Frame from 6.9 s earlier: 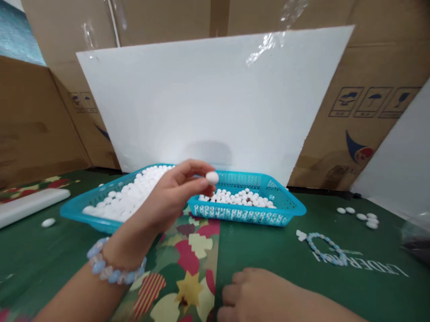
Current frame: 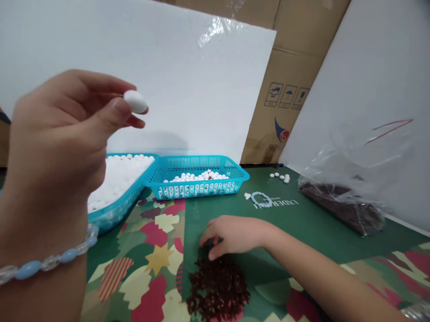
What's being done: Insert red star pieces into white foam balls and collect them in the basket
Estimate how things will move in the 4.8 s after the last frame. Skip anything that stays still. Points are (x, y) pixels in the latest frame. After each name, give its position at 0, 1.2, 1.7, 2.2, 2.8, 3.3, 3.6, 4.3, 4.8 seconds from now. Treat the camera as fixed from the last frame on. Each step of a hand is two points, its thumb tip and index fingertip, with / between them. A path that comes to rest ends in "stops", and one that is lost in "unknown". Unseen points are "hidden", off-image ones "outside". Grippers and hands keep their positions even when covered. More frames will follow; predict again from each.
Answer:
white foam ball: hidden hidden hidden (159, 114) (186, 154) (203, 162) (203, 160) (204, 151) (211, 153)
right hand: (211, 263)/(201, 249) outside outside (204, 321)/(199, 313) (210, 287)/(212, 288) (216, 272)/(208, 276) (217, 273)/(220, 282) (217, 157)/(231, 139) (218, 159)/(234, 144)

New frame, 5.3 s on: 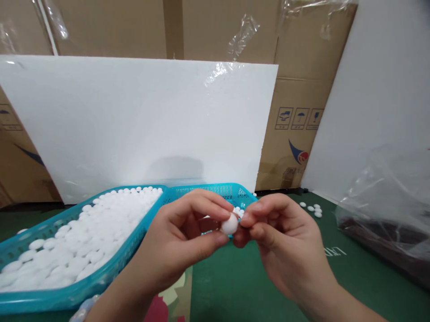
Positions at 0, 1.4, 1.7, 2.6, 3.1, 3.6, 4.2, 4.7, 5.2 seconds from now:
white foam ball: (230, 224) (242, 252) (239, 248) (233, 228) (236, 235) (206, 212) (233, 231) (233, 221) (234, 212)
small red star piece: (239, 219) (257, 238) (255, 242) (243, 226) hidden hidden hidden hidden hidden
left hand: (229, 237)/(232, 224) (243, 258)/(241, 271) (246, 255)/(253, 262) (241, 238)/(234, 220) (240, 249)/(227, 233) (212, 228)/(200, 200) (241, 247)/(232, 227) (238, 237)/(238, 225) (224, 213)/(232, 229)
right hand: (249, 227)/(268, 216) (246, 236)/(277, 253) (249, 236)/(280, 257) (241, 222)/(235, 227) (256, 217)/(240, 228) outside (248, 243)/(247, 238) (245, 223)/(237, 232) (254, 219)/(237, 228)

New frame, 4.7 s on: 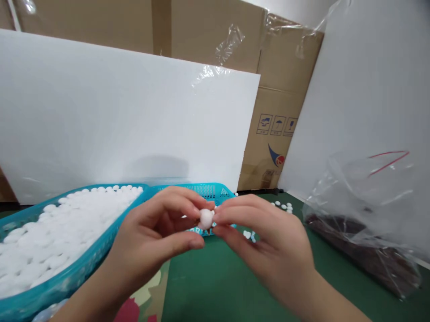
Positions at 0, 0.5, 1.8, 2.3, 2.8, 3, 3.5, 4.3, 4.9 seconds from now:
white foam ball: (206, 218) (208, 210) hidden hidden (381, 232) (316, 200) (303, 224) stops
small red star piece: hidden hidden hidden hidden hidden (337, 257) (353, 267) (233, 260) (180, 211)
left hand: (206, 231)/(203, 218) (197, 210)/(202, 224) unknown

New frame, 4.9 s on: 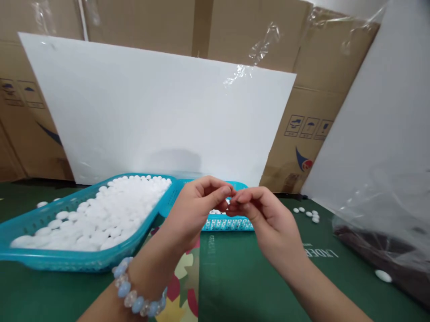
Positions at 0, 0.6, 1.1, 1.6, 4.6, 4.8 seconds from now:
small red star piece: (230, 200) (235, 194) (239, 196) (245, 196) hidden hidden
left hand: (230, 188)/(232, 194) (235, 185)/(234, 193) (237, 188)/(238, 197) (241, 195)/(243, 198) (113, 218)/(116, 215) (110, 214)/(114, 209)
right hand: (244, 202)/(242, 208) (244, 198)/(240, 204) (247, 197)/(247, 205) (254, 199)/(254, 207) outside (214, 288)/(214, 301)

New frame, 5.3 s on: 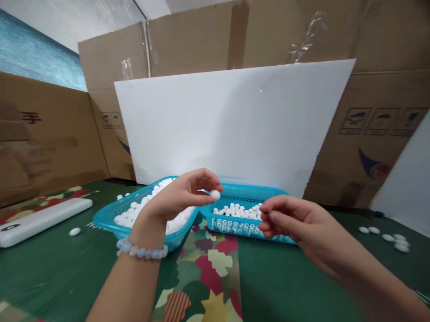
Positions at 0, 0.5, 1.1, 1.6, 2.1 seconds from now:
white foam ball: (215, 195) (261, 207) (271, 204) (276, 206) (289, 227)
small red star piece: (261, 212) (270, 211) (278, 208) (284, 207) hidden
left hand: (220, 201)/(218, 191) (263, 214)/(265, 203) (272, 209)/(276, 195) (280, 211)/(283, 205) (290, 238)/(289, 225)
right hand: (262, 216)/(261, 215) (278, 215)/(279, 220) (285, 211)/(283, 218) (290, 208)/(290, 219) (292, 210)/(294, 221)

